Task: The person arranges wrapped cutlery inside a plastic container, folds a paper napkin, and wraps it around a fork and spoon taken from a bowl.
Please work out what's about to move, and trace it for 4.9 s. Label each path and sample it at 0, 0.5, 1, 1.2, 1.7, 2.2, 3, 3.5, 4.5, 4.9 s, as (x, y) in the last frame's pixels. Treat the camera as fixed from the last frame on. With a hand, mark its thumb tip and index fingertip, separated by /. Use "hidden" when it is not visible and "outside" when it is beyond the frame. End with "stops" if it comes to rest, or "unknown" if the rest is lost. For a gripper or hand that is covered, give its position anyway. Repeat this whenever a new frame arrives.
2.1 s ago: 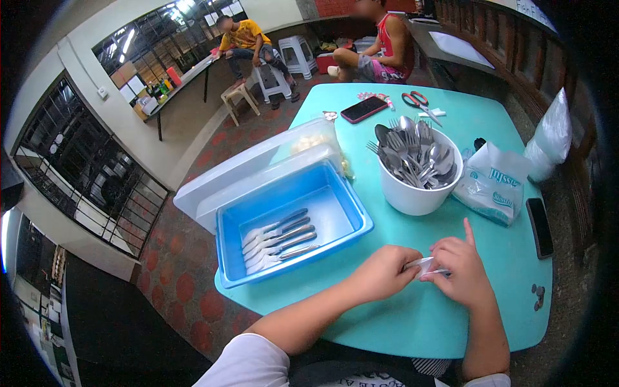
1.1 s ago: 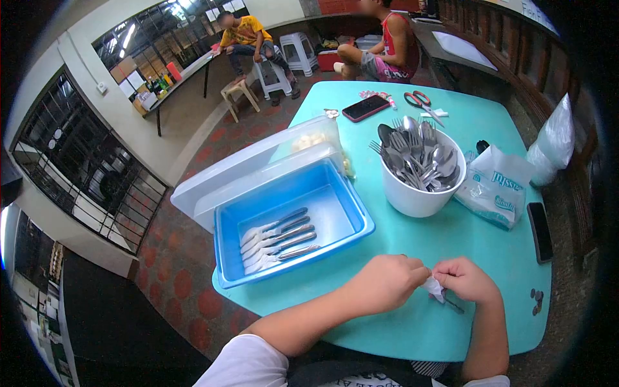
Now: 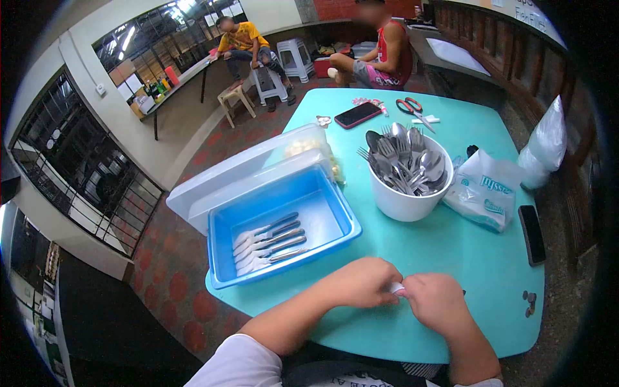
napkin-wrapped cutlery set: (399, 289) (412, 281) (410, 271) (411, 272) (407, 273) (409, 272) (410, 269) (411, 274) (401, 271) (402, 273)
left hand: (390, 300)/(395, 287) (402, 282)/(407, 274) (401, 278)/(404, 269) (401, 273)/(404, 267) (398, 280)/(404, 269) (403, 273)/(408, 261) (402, 279)/(409, 264) (403, 278)/(406, 270) (393, 280)/(400, 264) (393, 283)/(396, 272)
right hand: (403, 293)/(412, 293) (414, 283)/(413, 292) (412, 276)/(416, 274) (413, 275)/(409, 277) (411, 275)/(416, 271) (414, 273)/(418, 270) (416, 272)/(420, 269) (414, 275)/(415, 275) (406, 275)/(407, 269) (407, 280)/(409, 273)

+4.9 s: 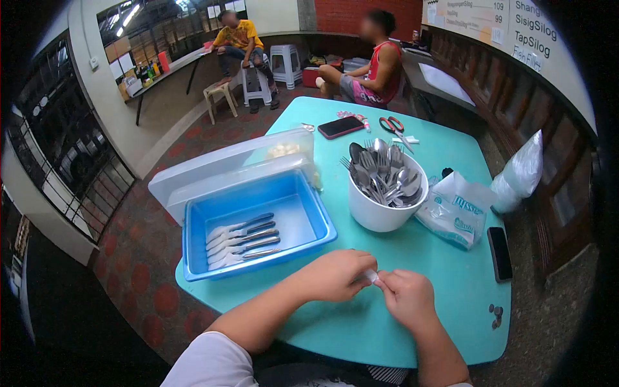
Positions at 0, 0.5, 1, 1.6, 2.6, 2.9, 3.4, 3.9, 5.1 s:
napkin-wrapped cutlery set: (374, 278) (376, 278) (388, 276) (393, 275) (257, 215) (230, 221) (228, 223) (229, 222) (239, 219)
left hand: (366, 287)/(369, 276) (370, 280)/(373, 269) (372, 279)/(380, 272) (374, 281)/(377, 274) (355, 304)/(357, 286) (353, 295)/(352, 278) (356, 295)/(354, 280) (361, 296)/(360, 276) (373, 300)/(377, 293)
right hand: (379, 284)/(381, 278) (381, 280)/(384, 275) (382, 281)/(377, 282) (388, 279)/(389, 278) (255, 215)/(257, 212) (230, 221)/(232, 217) (226, 224)/(227, 220) (226, 224)/(227, 219) outside

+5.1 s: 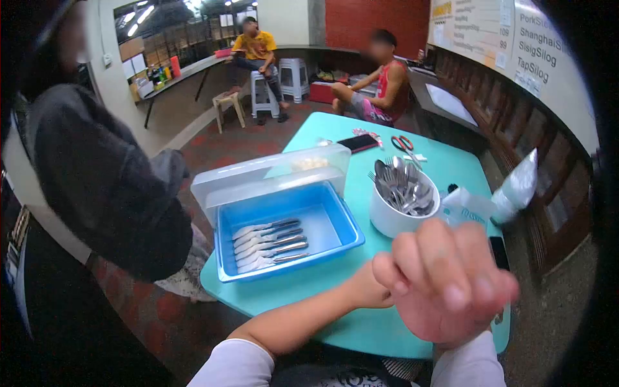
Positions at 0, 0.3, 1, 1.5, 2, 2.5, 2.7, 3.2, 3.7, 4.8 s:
left hand: (405, 290)/(410, 283) (400, 281)/(407, 277) (399, 284)/(409, 282) (397, 283)/(408, 281) (398, 287)/(409, 285) (398, 287)/(406, 284) (396, 283)/(404, 280) (398, 285)/(405, 282) (398, 286)/(405, 283) (421, 319)/(441, 264)
right hand: (452, 330)/(400, 332) outside outside outside outside (442, 201)/(439, 194) (431, 201)/(425, 193) (437, 195)/(435, 186) (434, 188)/(430, 182) (426, 323)/(425, 312)

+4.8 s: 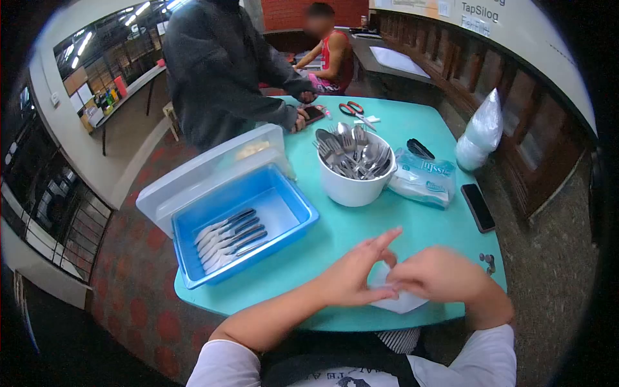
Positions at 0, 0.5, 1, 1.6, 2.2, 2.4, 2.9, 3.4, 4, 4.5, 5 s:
white paper napkin: (399, 293) (380, 255) (373, 263) (369, 258) (372, 268) (371, 268) (375, 269) (375, 269) (376, 270) (373, 274) (368, 274)
left hand: (394, 290)/(401, 227) (352, 237)/(349, 202) (348, 254)/(345, 232) (341, 255)/(339, 249) (333, 259)/(341, 255) (333, 261)/(342, 256) (336, 270)/(345, 261) (333, 267)/(353, 250) (349, 264)/(353, 255) (346, 266)/(351, 256) (334, 272)/(339, 258)
right hand: (401, 295)/(396, 282) (404, 242)/(397, 229) (399, 249)/(395, 232) (395, 245)/(396, 231) (406, 247)/(396, 248) (408, 246)/(399, 248) (405, 246)/(401, 248) (407, 245)/(400, 249) (390, 245)/(397, 245) (378, 253)/(367, 241) (376, 260)/(359, 250)

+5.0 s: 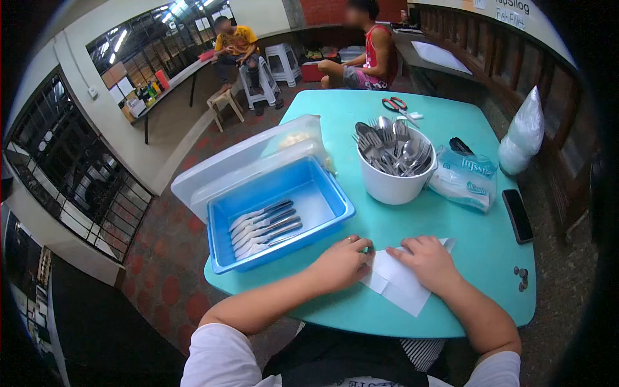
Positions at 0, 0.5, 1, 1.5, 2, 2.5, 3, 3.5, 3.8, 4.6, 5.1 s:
white paper napkin: (399, 277) (404, 277) (406, 277) (414, 268) (410, 266) (420, 269) (421, 265) (421, 265) (423, 267) (397, 273) (394, 285)
left hand: (365, 271)/(372, 256) (382, 270)/(383, 245) (398, 290)/(398, 248) (400, 293)/(399, 249) unknown
right hand: (408, 262)/(392, 250) (408, 262)/(397, 252) (412, 265)/(405, 257) (425, 274)/(436, 244) (407, 286)/(415, 255) (454, 246)/(454, 233) (459, 237)/(461, 235) (426, 275)/(433, 245) (437, 261)/(452, 234) (410, 289)/(418, 253) (408, 291)/(414, 261)

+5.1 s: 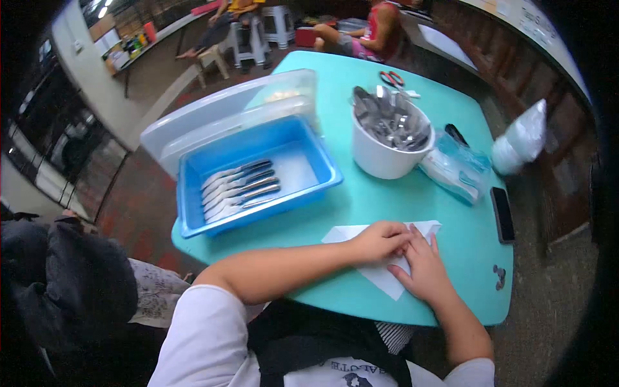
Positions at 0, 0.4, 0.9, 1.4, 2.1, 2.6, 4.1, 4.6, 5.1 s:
white paper napkin: (381, 266) (397, 258) (390, 262) stops
metal fork and spoon pair: hidden hidden (406, 124) (459, 163) (397, 271) (406, 268) (418, 243) (418, 250) (418, 263)
left hand: (407, 238)/(405, 248) (405, 238)/(401, 246) (405, 239)/(403, 246) (406, 230)/(407, 236) (403, 227)/(404, 233) (400, 222)/(400, 227) (400, 218)/(408, 219) (402, 232)/(409, 228) (378, 236)/(382, 219)
right hand: (390, 273)/(399, 242) (444, 150)/(444, 145) (422, 132)/(422, 134) (471, 166)/(467, 162) (405, 252)/(398, 244) (406, 283)/(418, 251) (430, 256)/(424, 248) (424, 258)/(415, 268) (427, 270)/(422, 283)

